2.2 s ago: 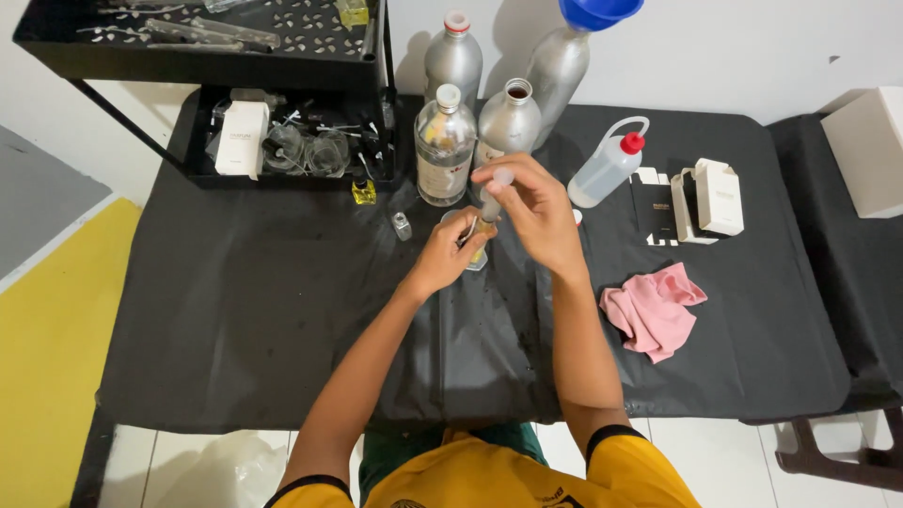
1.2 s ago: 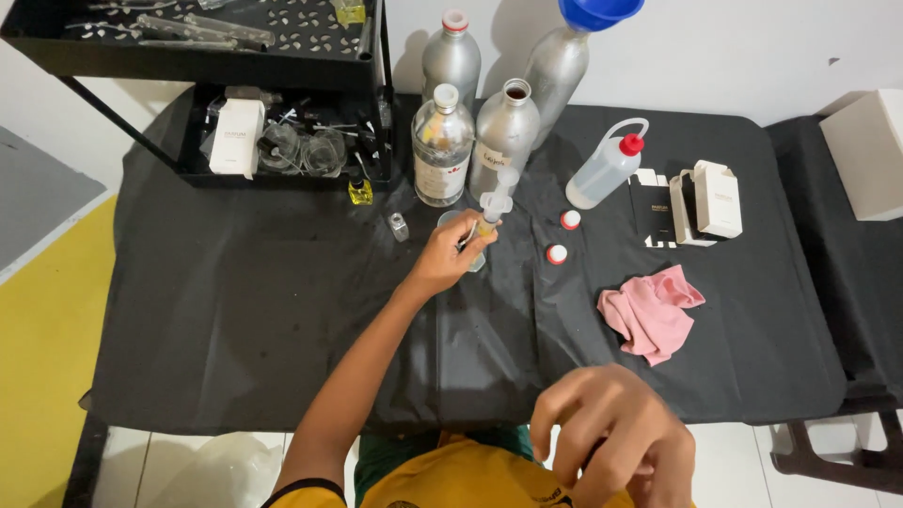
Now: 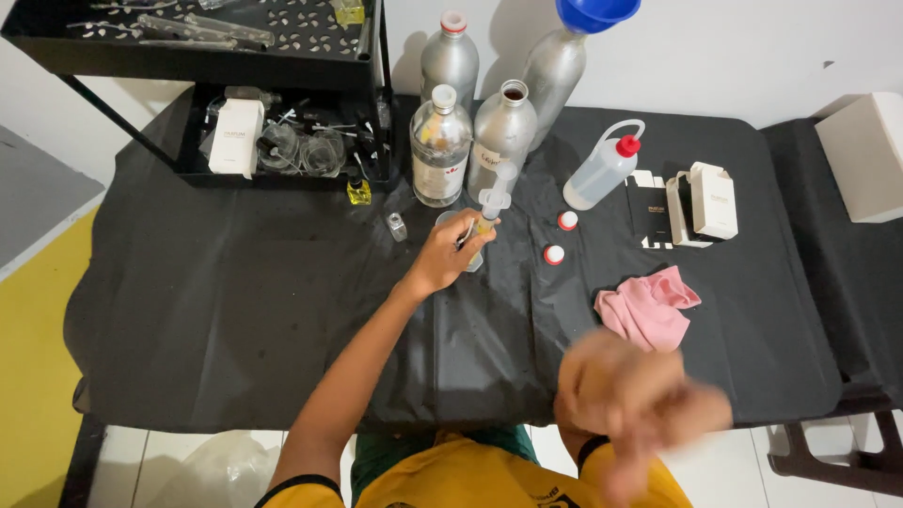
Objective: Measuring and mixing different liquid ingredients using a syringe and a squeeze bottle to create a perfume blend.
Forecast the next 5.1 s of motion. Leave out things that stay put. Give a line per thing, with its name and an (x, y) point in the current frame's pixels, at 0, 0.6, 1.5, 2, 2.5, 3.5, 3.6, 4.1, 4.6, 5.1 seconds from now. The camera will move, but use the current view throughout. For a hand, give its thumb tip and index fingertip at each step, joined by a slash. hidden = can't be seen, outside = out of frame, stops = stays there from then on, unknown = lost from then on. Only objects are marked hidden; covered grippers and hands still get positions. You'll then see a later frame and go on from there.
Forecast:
clear plastic syringe: (490, 212) (515, 209) (506, 209) (495, 212) (487, 211) (492, 204) (492, 204) (550, 183) (545, 209) (524, 230)
black spray pump with white tube: (463, 236) (481, 237) (474, 238) (469, 244) stops
right hand: (653, 430)/(650, 438) (536, 167)/(492, 155) (510, 184)/(524, 183) outside (559, 305)/(567, 280) (498, 193)/(506, 161) (497, 194)/(504, 165) (572, 170)/(605, 135) (547, 175)/(553, 158) (523, 206)/(529, 191)

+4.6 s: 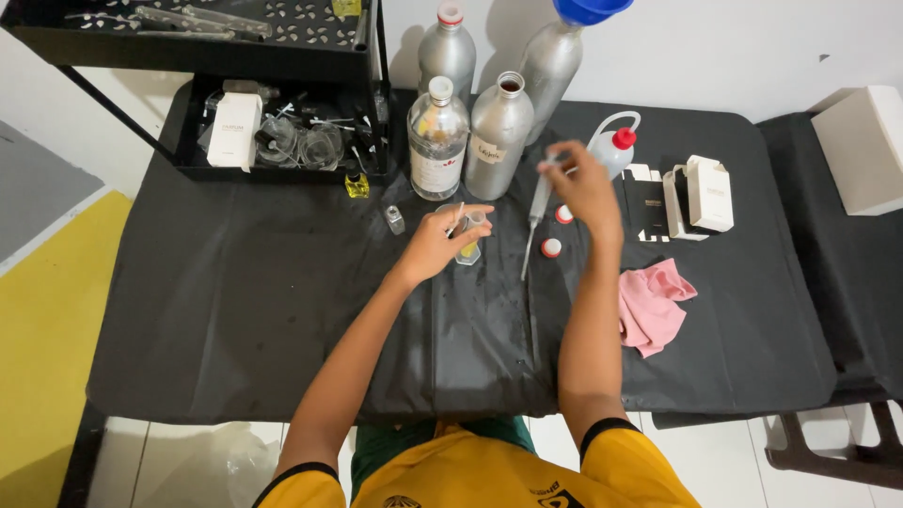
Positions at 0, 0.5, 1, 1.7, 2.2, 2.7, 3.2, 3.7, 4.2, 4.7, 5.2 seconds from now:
clear plastic syringe: (540, 198) (521, 221) (505, 215) stops
graduated cylinder with hexagonal base: (471, 238) (473, 239) (471, 237) (485, 226) (490, 208) (519, 194) (524, 176) (534, 164) (562, 158) stops
small clear plastic beaker: (446, 214) (446, 214) (446, 214) (446, 214) (446, 214) (453, 211) (456, 186) (471, 177) (484, 179) stops
black spray pump with white tube: (454, 223) (457, 222) (452, 228) (427, 239) (396, 342) stops
left hand: (489, 231)/(493, 206) (490, 233)/(493, 207) (487, 233)/(485, 213) (425, 254)/(426, 252) (446, 262)/(429, 233) (458, 231)/(451, 183) (469, 209)/(464, 148) (484, 204)/(470, 129) (489, 207)/(483, 137) stops
right hand: (544, 168)/(550, 151) (520, 199)/(526, 184) (479, 236)/(476, 206) (500, 222)/(496, 198) (498, 203)/(500, 177) (513, 176)/(507, 142) (509, 176)/(510, 139) (518, 174)/(508, 144) (528, 174)/(507, 151) stops

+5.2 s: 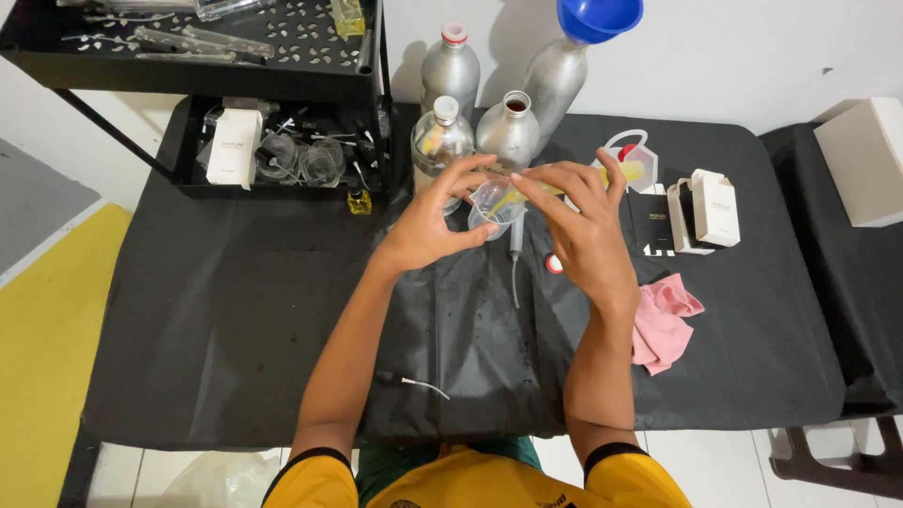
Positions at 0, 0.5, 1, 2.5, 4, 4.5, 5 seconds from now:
graduated cylinder with hexagonal base: (576, 181) (581, 177) (574, 177) (449, 228) (456, 239) stops
small clear plastic beaker: (495, 206) (495, 207) (490, 208) (450, 183) (464, 187) (477, 191) (477, 194)
squeeze bottle with red cap: (611, 171) (611, 171) (611, 171) (611, 171) (605, 182) (603, 177) (539, 187)
left hand: (495, 231)/(494, 158) (497, 227)/(498, 154) (490, 224)/(494, 153) (449, 198)/(438, 126) (469, 205)/(450, 131) (485, 212)/(467, 144) (486, 213)/(466, 148)
right hand: (543, 197)/(512, 176) (541, 198)/(511, 178) (536, 200)/(502, 182) (459, 222)/(460, 182) (584, 185)/(631, 160) (563, 182)/(637, 140) (502, 196)/(563, 145)

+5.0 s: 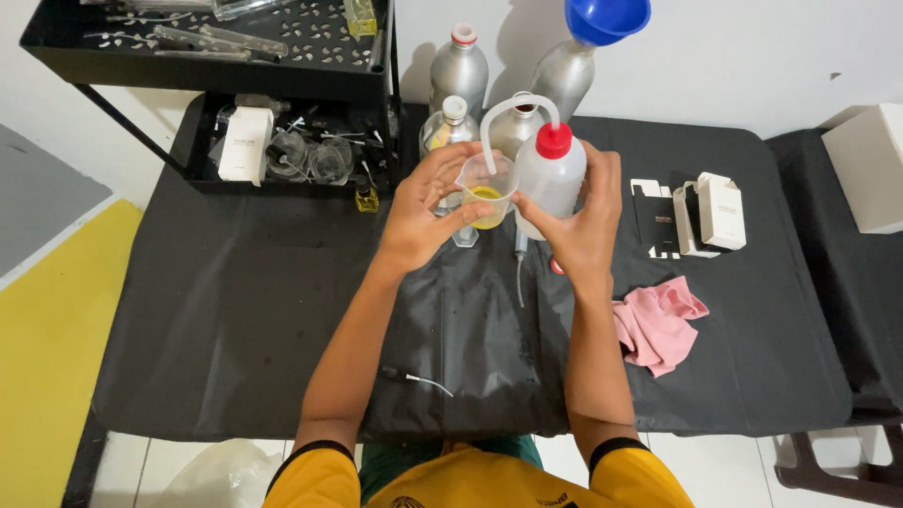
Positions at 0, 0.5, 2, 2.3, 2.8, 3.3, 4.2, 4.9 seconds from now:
squeeze bottle with red cap: (547, 183) (547, 188) (546, 191) (548, 192) (546, 192) (547, 194) (575, 197) (572, 200)
right hand: (511, 193)/(572, 143) (512, 194)/(569, 146) (513, 195)/(564, 154) (514, 194)/(565, 155) (513, 197)/(565, 150) (511, 207)/(569, 149) (532, 209)/(598, 142) (528, 211)/(599, 144)

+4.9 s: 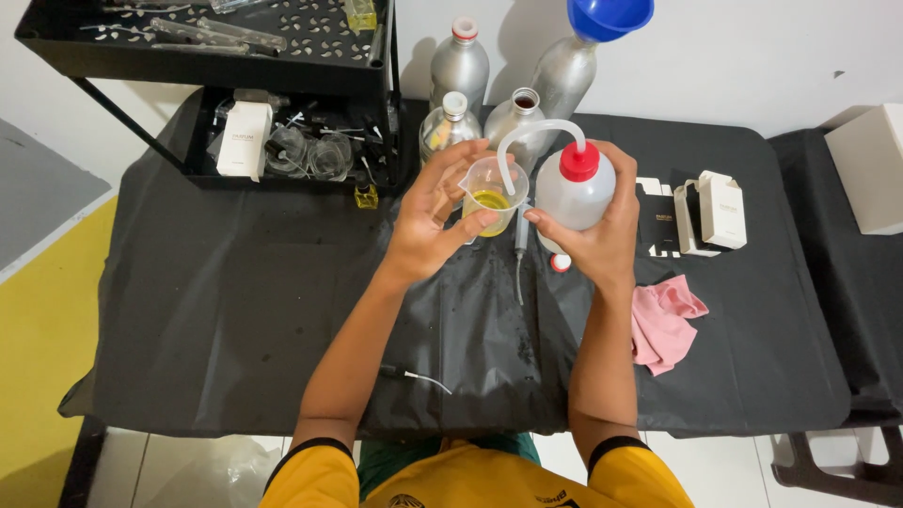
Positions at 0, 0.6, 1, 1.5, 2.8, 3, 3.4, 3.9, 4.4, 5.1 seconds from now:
squeeze bottle with red cap: (573, 198) (571, 198) (539, 196) (532, 197) (535, 199) stops
left hand: (497, 217)/(481, 140) (499, 218)/(483, 140) (489, 210)/(466, 134) (487, 212)/(462, 135) (493, 218)/(467, 138) stops
right hand: (528, 208)/(600, 142) (527, 212)/(598, 144) (506, 206)/(563, 147) (499, 217)/(557, 147) (509, 227)/(564, 148) (508, 227)/(567, 149) (510, 226)/(572, 150) (508, 222)/(571, 148) stops

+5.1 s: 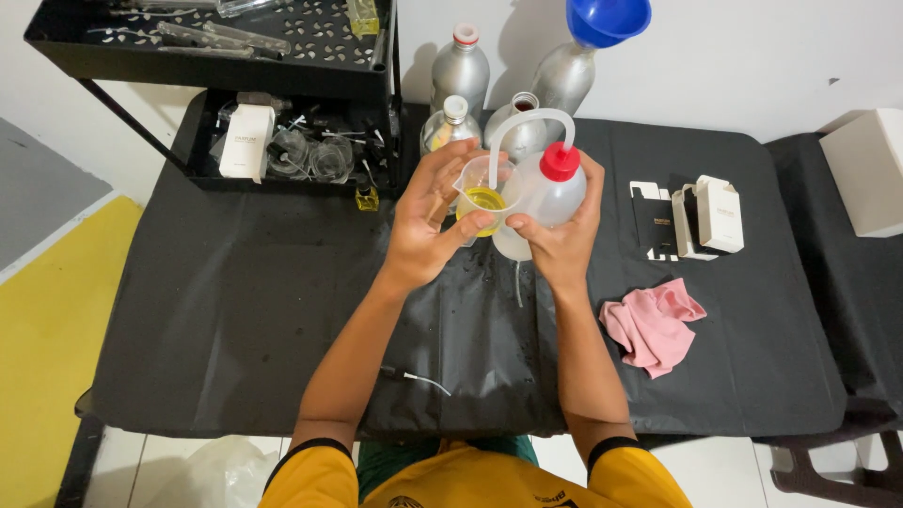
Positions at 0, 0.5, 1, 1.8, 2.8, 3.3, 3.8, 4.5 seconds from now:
small clear plastic beaker: (484, 193) (482, 193) (481, 193) (482, 192) (484, 194) (485, 191) (471, 185) (441, 262)
squeeze bottle with red cap: (540, 200) (537, 200) (535, 200) (538, 199) (541, 199) (549, 195) (618, 181) (632, 177)
left hand: (499, 221)/(473, 141) (495, 218)/(470, 138) (493, 217)/(466, 140) (499, 219)/(470, 139) (498, 216)/(470, 135) (491, 211)/(467, 134) (480, 204)/(452, 126) (443, 279)/(433, 231)
right hand: (510, 217)/(572, 152) (505, 213)/(566, 150) (506, 213)/(563, 152) (505, 219)/(568, 151) (508, 218)/(574, 152) (521, 208)/(582, 148) (601, 170)/(665, 134) (613, 162)/(670, 149)

